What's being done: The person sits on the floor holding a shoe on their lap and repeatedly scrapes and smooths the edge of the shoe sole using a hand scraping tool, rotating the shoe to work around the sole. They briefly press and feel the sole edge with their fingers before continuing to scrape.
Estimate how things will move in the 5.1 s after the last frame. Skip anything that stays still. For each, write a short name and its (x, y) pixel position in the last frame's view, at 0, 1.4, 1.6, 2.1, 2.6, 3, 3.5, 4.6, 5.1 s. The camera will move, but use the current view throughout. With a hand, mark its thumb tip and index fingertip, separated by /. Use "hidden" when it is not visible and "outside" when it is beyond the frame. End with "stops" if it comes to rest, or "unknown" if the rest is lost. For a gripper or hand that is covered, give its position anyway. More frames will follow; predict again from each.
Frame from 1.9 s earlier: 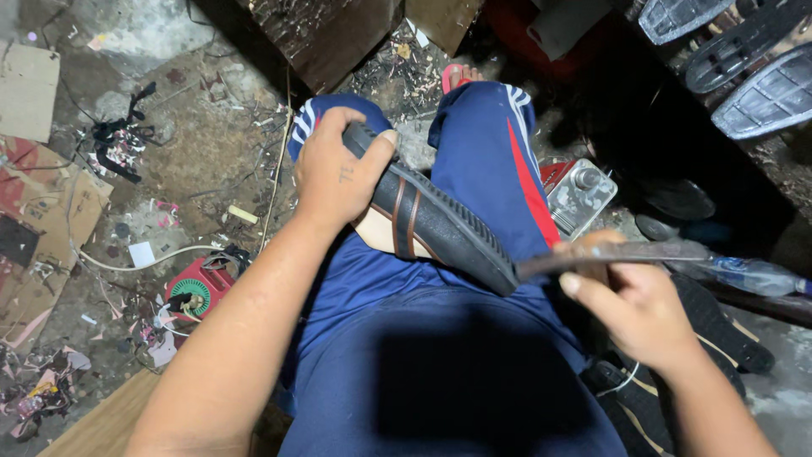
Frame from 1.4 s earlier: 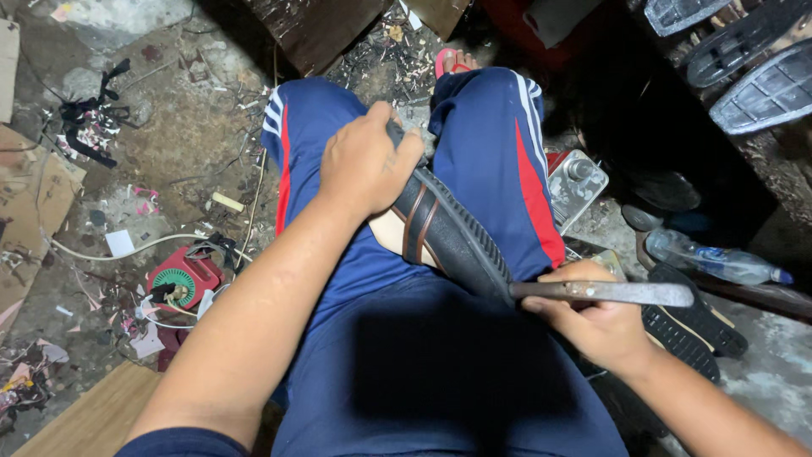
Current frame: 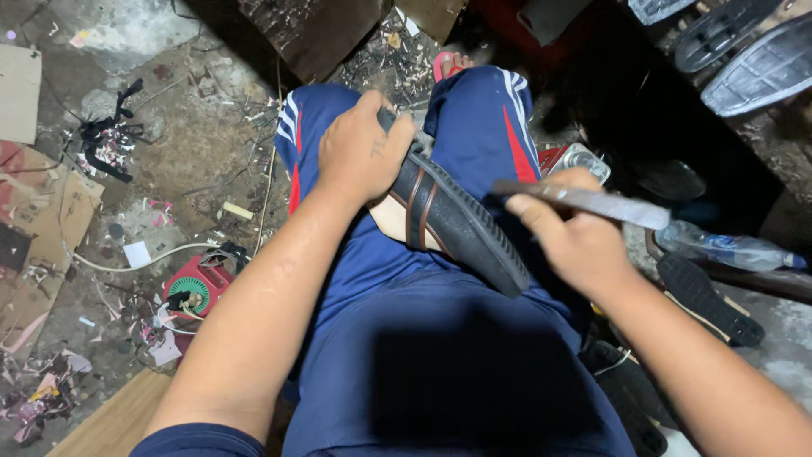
black leather shoe with brown-edged strap on a wooden last: (434, 211) (440, 216) (450, 183) (410, 117) (380, 102) (359, 94) (367, 93) (373, 88) (351, 69)
cobbler's hammer with wooden handle: (568, 199) (539, 259) (572, 242) (513, 251) (497, 213) (489, 195) (495, 203) (493, 172) (483, 173)
left hand: (413, 114)/(390, 107) (413, 123)/(389, 129) (308, 81)/(361, 86) (400, 129)/(428, 128) (376, 121)/(400, 111) (372, 106)/(369, 84) (377, 102)/(379, 86) (383, 102)/(374, 71) (353, 82)/(360, 63)
right hand: (518, 207)/(539, 199) (496, 297)/(531, 235) (513, 264)/(539, 217) (468, 240)/(498, 233) (441, 225)/(476, 229) (434, 211)/(471, 214) (436, 216)/(472, 221) (436, 191)/(478, 196) (428, 182)/(451, 194)

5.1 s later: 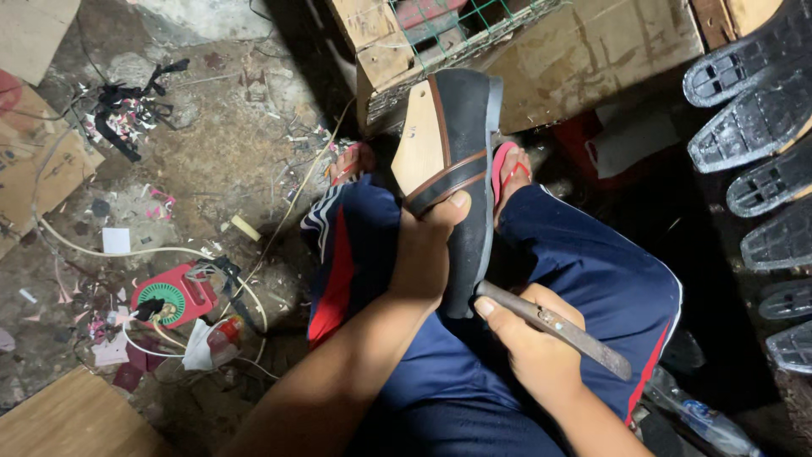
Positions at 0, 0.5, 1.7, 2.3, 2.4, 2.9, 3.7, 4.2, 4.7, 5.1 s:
black leather shoe with brown-edged strap on a wooden last: (457, 184) (464, 191) (453, 238) (465, 252) (464, 249) (495, 243) (453, 232) (448, 209) (444, 220) (446, 228)
cobbler's hammer with wooden handle: (546, 321) (569, 297) (571, 358) (562, 369) (558, 383) (547, 371) (519, 392) (543, 372) (567, 341) (547, 349)
left hand: (459, 204)/(465, 177) (470, 210)/(469, 195) (467, 260)/(464, 223) (476, 280)/(473, 223) (475, 281)/(465, 217) (499, 281)/(465, 210) (466, 263)/(462, 201) (456, 233)/(468, 204) (444, 244)/(454, 203) (447, 255)/(456, 202)
right hand: (485, 306)/(505, 327) (503, 283)/(521, 306) (510, 348)/(530, 339) (489, 358)/(528, 372) (488, 363)/(532, 368) (481, 357)/(518, 350) (465, 352)/(505, 369) (474, 344)/(513, 357) (494, 323)/(527, 332) (477, 335)/(517, 341)

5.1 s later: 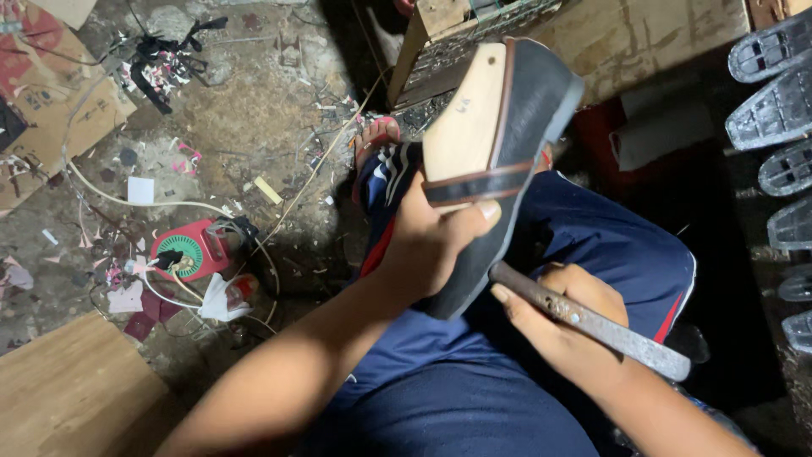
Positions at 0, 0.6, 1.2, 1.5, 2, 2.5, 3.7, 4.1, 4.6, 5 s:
black leather shoe with brown-edged strap on a wooden last: (490, 182) (475, 174) (496, 176) (486, 175) (518, 240) (497, 275) (496, 283) (500, 284) (501, 287) (509, 289)
cobbler's hammer with wooden handle: (574, 315) (582, 298) (585, 291) (549, 330) (652, 358) (664, 366) outside (617, 414) (604, 383) (624, 342)
left hand: (489, 207)/(501, 157) (476, 202)/(479, 164) (498, 204)/(501, 145) (484, 205)/(494, 150) (419, 165)/(427, 129) (496, 189)/(486, 187) (493, 192)/(483, 190) (496, 209)/(483, 195) (499, 214)/(482, 190) (494, 207)/(490, 197)
right hand: (503, 298)/(544, 306) (512, 288)/(544, 295) (513, 285)/(559, 289) (488, 303)/(523, 314) (584, 348)/(647, 322) (648, 407)/(683, 382) (593, 441)/(604, 433) (576, 384)/(590, 378) (559, 360)/(576, 353) (602, 355)/(624, 340)

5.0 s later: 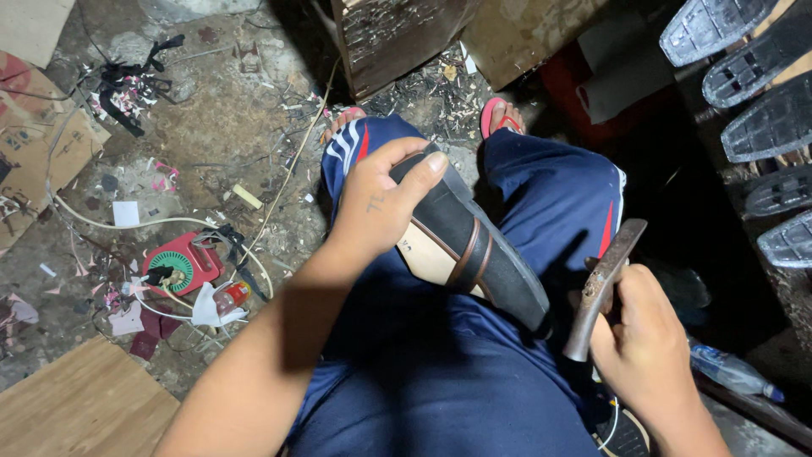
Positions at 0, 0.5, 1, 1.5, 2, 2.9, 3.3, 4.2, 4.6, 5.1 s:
black leather shoe with brown-edged strap on a wooden last: (469, 246) (468, 246) (470, 245) (467, 242) (474, 244) (474, 240) (464, 242) (493, 192) stops
cobbler's hammer with wooden handle: (599, 287) (617, 250) (574, 190) (558, 170) (599, 225) (578, 197) (672, 312) (591, 266) (668, 253) outside
left hand: (438, 164)/(438, 158) (415, 150)/(429, 149) (446, 167)/(438, 150) (447, 164)/(434, 151) (453, 159)/(443, 148) (450, 151)/(439, 145) (459, 168)/(416, 143) (431, 175)/(414, 136) (431, 178)/(415, 140) (423, 186)/(406, 159)
right hand: (579, 304)/(598, 285) (580, 283)/(599, 255) (536, 222)/(548, 206) (513, 212)/(537, 190) (556, 260)/(566, 252) (540, 218)/(551, 210) (583, 322)/(586, 311) (571, 310)/(588, 301) (604, 305)/(617, 298) outside

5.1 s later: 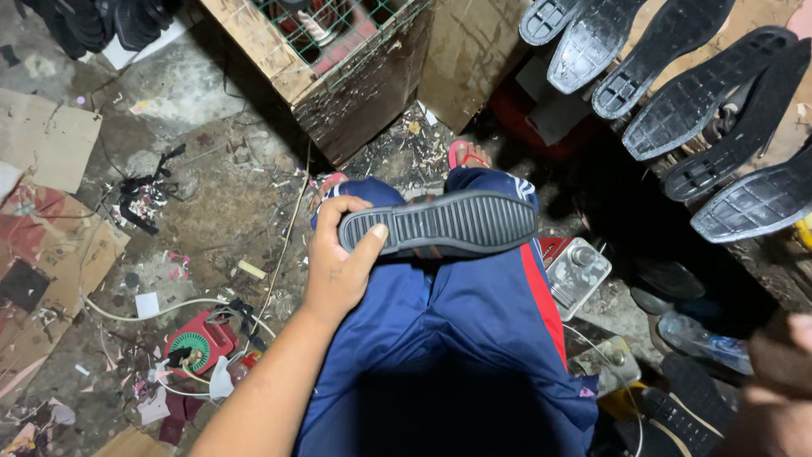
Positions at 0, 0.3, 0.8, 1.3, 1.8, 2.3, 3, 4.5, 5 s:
cobbler's hammer with wooden handle: (780, 349) (615, 223) (577, 234) (575, 228) (645, 261) (574, 255) (550, 259) (466, 244) (453, 231)
left hand: (378, 232)/(361, 212) (378, 224)/(363, 212) (381, 222)/(368, 210) (470, 252)/(506, 169) (473, 274)/(512, 204) (469, 273)/(506, 201) (417, 231)/(386, 182) (403, 256)/(383, 201) (404, 258)/(385, 202)
right hand: (788, 354)/(776, 326) (589, 298)/(588, 300) (543, 294)/(547, 295) (551, 293)/(558, 284) (574, 306)/(581, 309) (549, 309)/(558, 305) (535, 322)/(548, 294) (463, 296)/(481, 261) (456, 298)/(472, 285)

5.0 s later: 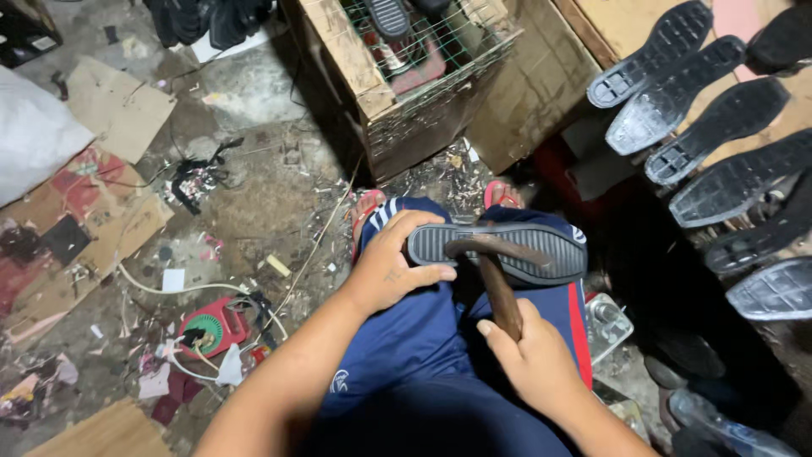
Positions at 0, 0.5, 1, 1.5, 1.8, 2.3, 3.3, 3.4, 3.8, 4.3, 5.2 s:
black leather shoe with brown-edged strap on a wooden last: (495, 250) (501, 274) (464, 289) (419, 301) (418, 295) (424, 302) (424, 299) (424, 299) (426, 299) (426, 297) (420, 295)
cobbler's hammer with wooden handle: (492, 264) (546, 374) (550, 364) (605, 321) (509, 244) (498, 261) (497, 275) (492, 275) (509, 274) (493, 286) (498, 308)
left hand: (448, 279)/(439, 225) (460, 278)/(441, 251) (443, 280)/(426, 208) (436, 215)/(455, 213) (424, 205)/(445, 209) (437, 226)/(455, 231) (440, 222)/(457, 228) (440, 221)/(459, 226) (440, 216)/(459, 220) (441, 213)/(458, 217) (427, 214)/(445, 217)
right hand: (486, 328)/(501, 319) (561, 443)/(566, 424) (566, 427)/(573, 412) (570, 338)/(568, 327) (472, 250)/(484, 236) (468, 262)/(482, 243) (472, 273)/(484, 251) (469, 271)/(481, 249) (470, 272)/(490, 262) (468, 278)/(480, 261) (463, 288)/(481, 286)

